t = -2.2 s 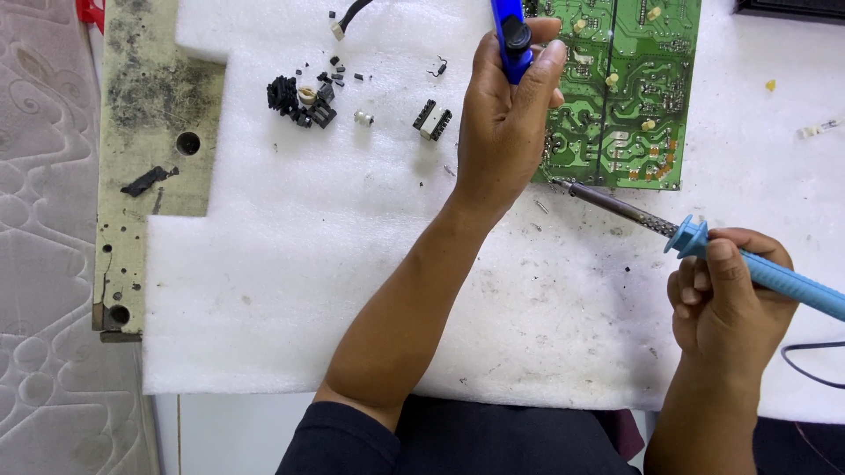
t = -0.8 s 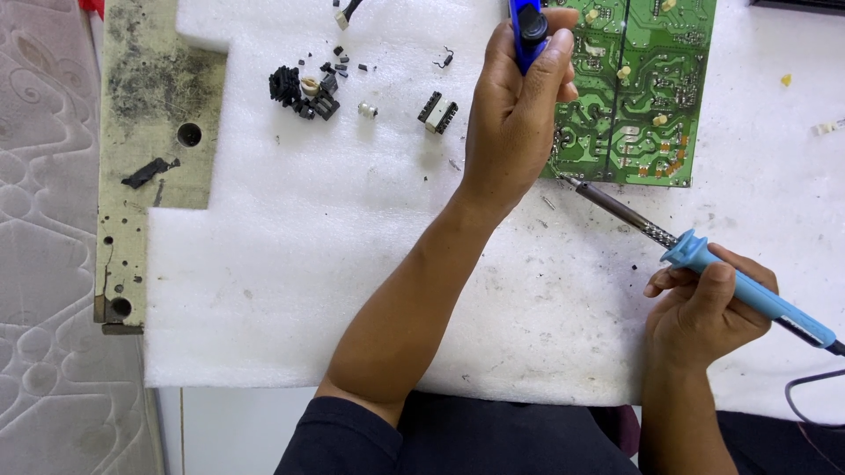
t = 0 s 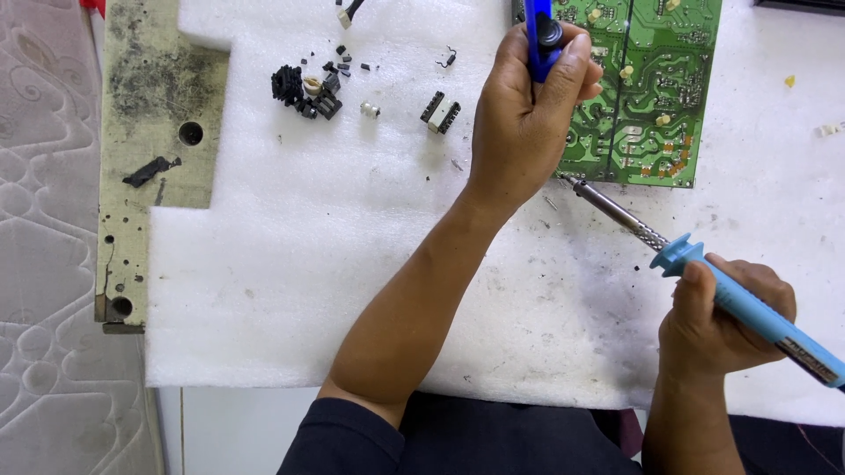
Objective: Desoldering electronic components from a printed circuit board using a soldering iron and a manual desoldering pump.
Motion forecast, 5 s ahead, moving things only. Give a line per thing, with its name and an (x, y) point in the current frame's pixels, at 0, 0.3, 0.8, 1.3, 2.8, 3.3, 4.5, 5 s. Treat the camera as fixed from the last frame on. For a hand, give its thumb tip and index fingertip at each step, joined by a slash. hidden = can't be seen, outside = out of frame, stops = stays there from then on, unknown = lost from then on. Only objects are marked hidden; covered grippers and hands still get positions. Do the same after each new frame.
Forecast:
blue desoldering pump: (545, 53) (542, 52) (540, 54) (542, 54) (555, 62) (589, 54) (513, 60) (563, 60)
soldering iron with light blue handle: (692, 267) (677, 275) (692, 265) (686, 272) (685, 274) (737, 256) (703, 252) (692, 270)
left hand: (579, 50)/(583, 40) (573, 46)/(580, 38) (575, 50)/(581, 32) (576, 49)/(583, 33) (588, 59)/(595, 45) (592, 92)/(628, 93) (524, 51)/(548, 30) (598, 68)/(592, 13)
right hand: (700, 257)/(721, 270) (679, 263)/(707, 280) (704, 252)/(722, 270) (692, 261)/(711, 272) (692, 268)/(712, 275) (785, 260)/(758, 268) (728, 252)/(718, 250) (708, 267)/(708, 263)

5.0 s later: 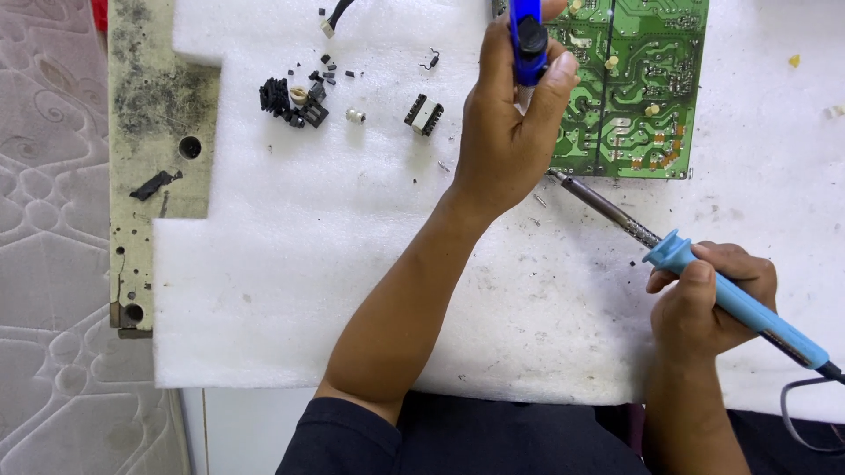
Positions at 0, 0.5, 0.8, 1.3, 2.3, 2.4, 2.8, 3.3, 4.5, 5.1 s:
blue desoldering pump: (529, 58) (517, 54) (522, 57) (534, 62) (459, 60) (451, 56) (450, 68) (493, 67) (530, 60) (587, 80)
soldering iron with light blue handle: (685, 264) (689, 257) (685, 260) (690, 256) (712, 234) (715, 235) (707, 238) (702, 241) (691, 260) (729, 241)
left hand: (564, 64)/(555, 9) (559, 59)/(540, 34) (563, 62)/(547, 22) (572, 69)/(555, 4) (460, 41)/(502, 19) (450, 43)/(470, 8) (439, 50)/(470, 16) (517, 62)/(533, 36) (562, 66)/(561, 15) (614, 97)/(621, 47)
right hand: (700, 261)/(703, 257) (685, 250)/(705, 248) (678, 253)/(701, 250) (686, 249)/(700, 248) (744, 233)/(736, 234) (746, 234)/(740, 234) (735, 234)/(728, 236) (727, 235)/(723, 242) (685, 252)/(707, 247) (771, 235)/(759, 253)

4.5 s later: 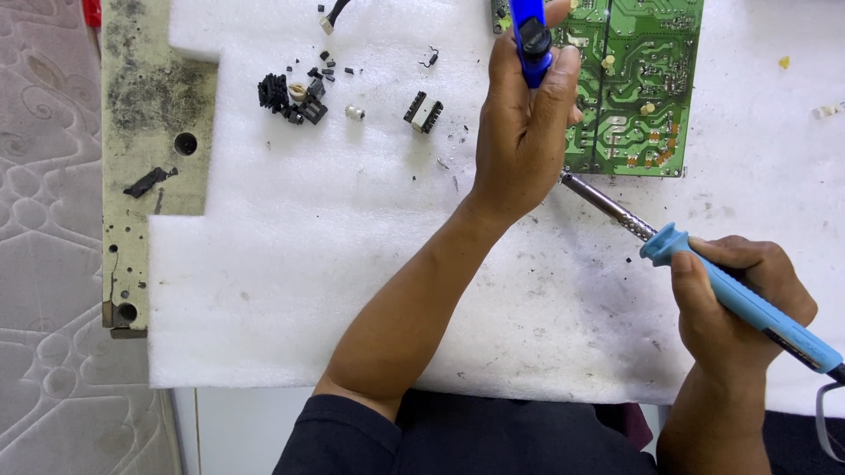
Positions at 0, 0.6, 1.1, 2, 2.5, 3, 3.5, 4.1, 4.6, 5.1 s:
blue desoldering pump: (533, 58) (589, 79) (484, 90) (474, 66) (516, 53) (512, 45) (535, 58) (633, 91) (463, 67) (447, 61)
soldering iron with light blue handle: (688, 257) (724, 238) (707, 234) (701, 238) (697, 248) (697, 250) (698, 246) (754, 211) (728, 213) (724, 210)
left hand: (565, 64)/(563, 14) (615, 96)/(622, 47) (448, 61)/(512, 129) (466, 51)/(502, 39) (539, 55)/(550, 27) (543, 56)/(534, 7) (567, 68)/(556, 13) (640, 127)/(641, 67) (443, 24)/(496, 81) (433, 41)/(461, 20)
right hand: (682, 249)/(704, 244) (765, 232)/(753, 250) (742, 225)/(726, 239) (729, 229)/(717, 240) (715, 242)/(719, 248) (684, 242)/(715, 234) (690, 240)/(714, 230) (817, 212)/(777, 232) (806, 211)/(757, 209) (790, 212)/(754, 209)

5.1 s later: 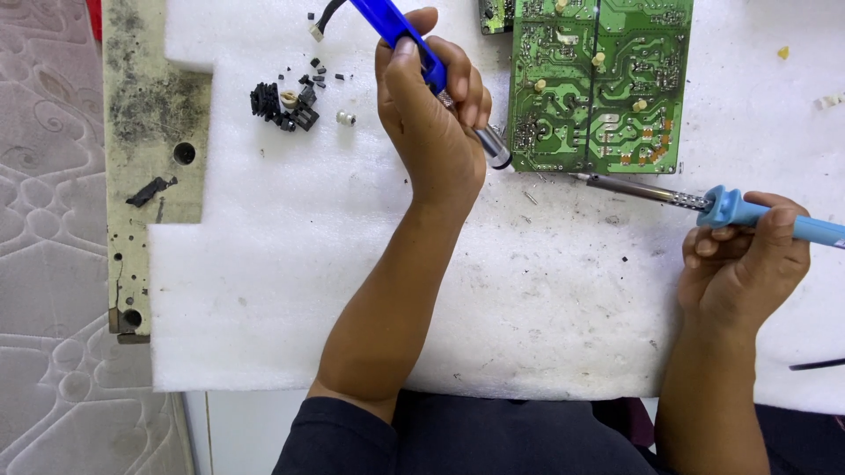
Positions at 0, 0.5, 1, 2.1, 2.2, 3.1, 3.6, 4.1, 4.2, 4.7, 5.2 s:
blue desoldering pump: (426, 66) (494, 69) (517, 68) (516, 60) (520, 60) (533, 76) (439, 77) (444, 78) (463, 75) (510, 63) (501, 62)
soldering iron with light blue handle: (720, 207) (707, 205) (702, 213) (690, 249) (690, 250) (719, 231) (708, 230) (705, 230) (703, 230) (700, 232) (701, 225)
left hand: (411, 47)/(439, 25) (532, 73)/(526, 37) (548, 76)/(547, 33) (551, 68)/(545, 22) (554, 71)/(550, 21) (540, 104)/(573, 117) (427, 62)/(453, 25) (431, 64)/(462, 43) (466, 66)/(488, 43) (534, 68)/(540, 28) (527, 67)/(533, 30)
right hand: (786, 208)/(751, 205) (772, 207)/(740, 203) (755, 210)/(735, 211) (721, 244)/(732, 260) (720, 249)/(731, 256) (779, 237)/(753, 244) (759, 233)/(741, 240) (755, 230)/(741, 241) (747, 229)/(741, 242) (731, 227)/(747, 244) (724, 222)/(741, 227)

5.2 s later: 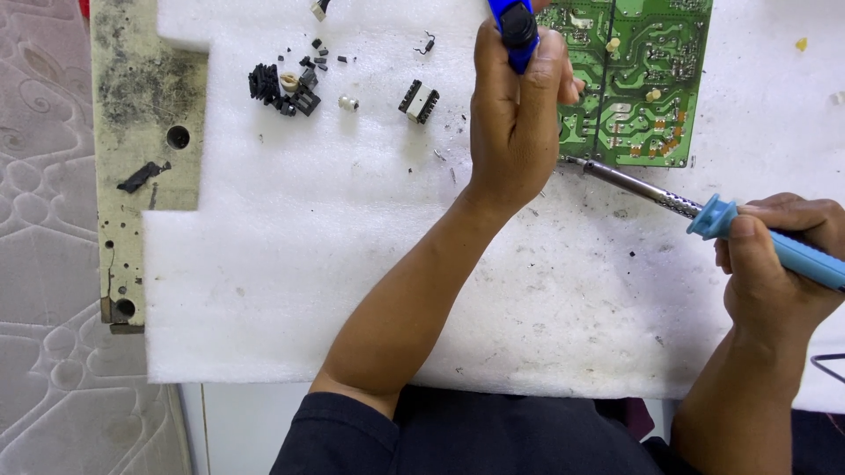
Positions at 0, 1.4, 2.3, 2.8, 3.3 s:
blue desoldering pump: (519, 44) (541, 55) (585, 72) (491, 76) (433, 52)
soldering iron with light blue handle: (713, 219) (704, 247) (740, 217) (729, 226) (727, 220)
left hand: (547, 49)/(555, 9) (582, 66)/(573, 9) (617, 91)/(623, 37) (436, 68)/(527, 126) (420, 28)/(448, 1)
right hand: (738, 216)/(754, 222) (704, 244)/(729, 241) (795, 215)/(779, 233) (794, 235)/(762, 228) (791, 234)/(764, 220)

